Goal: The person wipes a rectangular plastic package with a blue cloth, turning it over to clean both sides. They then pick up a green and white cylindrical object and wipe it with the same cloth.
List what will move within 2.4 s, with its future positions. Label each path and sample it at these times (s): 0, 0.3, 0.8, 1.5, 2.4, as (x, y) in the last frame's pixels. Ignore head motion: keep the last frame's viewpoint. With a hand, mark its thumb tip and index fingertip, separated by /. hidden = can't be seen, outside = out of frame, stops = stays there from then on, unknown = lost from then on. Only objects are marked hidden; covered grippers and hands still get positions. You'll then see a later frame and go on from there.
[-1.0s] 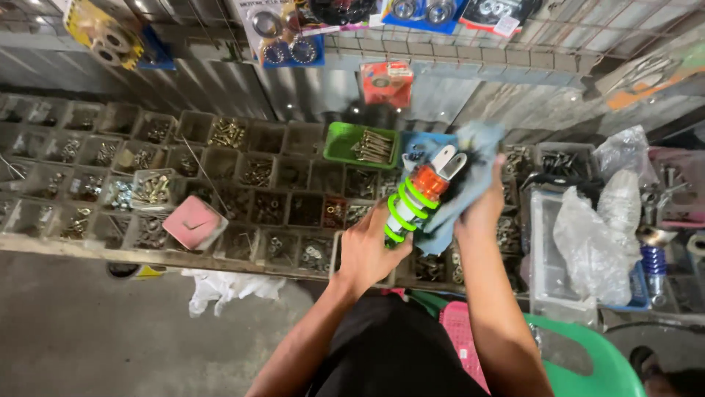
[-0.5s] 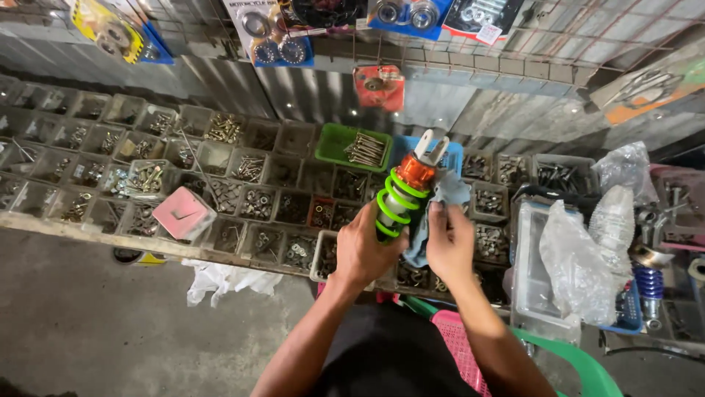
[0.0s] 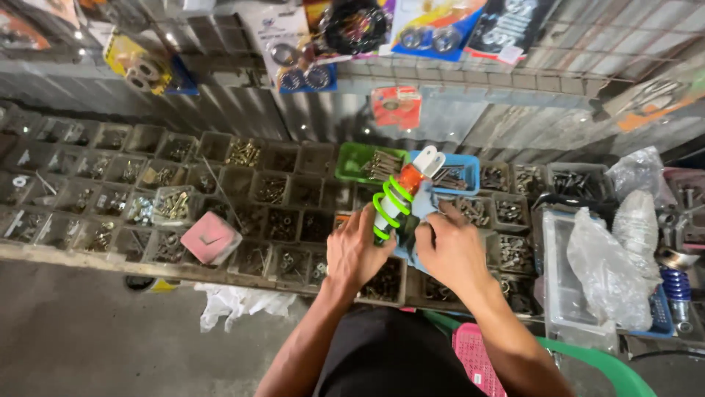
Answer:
shock absorber with green spring: (399, 196) (389, 202) (385, 205) (372, 196) (354, 191)
blue cloth: (424, 211) (416, 220) (406, 218) (405, 185) (429, 150)
left hand: (394, 231)/(375, 203) (384, 237)/(368, 209) (375, 238)/(361, 211) (363, 227)/(350, 201) (347, 223)/(333, 197)
right hand: (423, 219)/(425, 229) (426, 216)/(424, 219) (424, 194)/(422, 187) (419, 193)/(425, 185) (479, 124)/(470, 128)

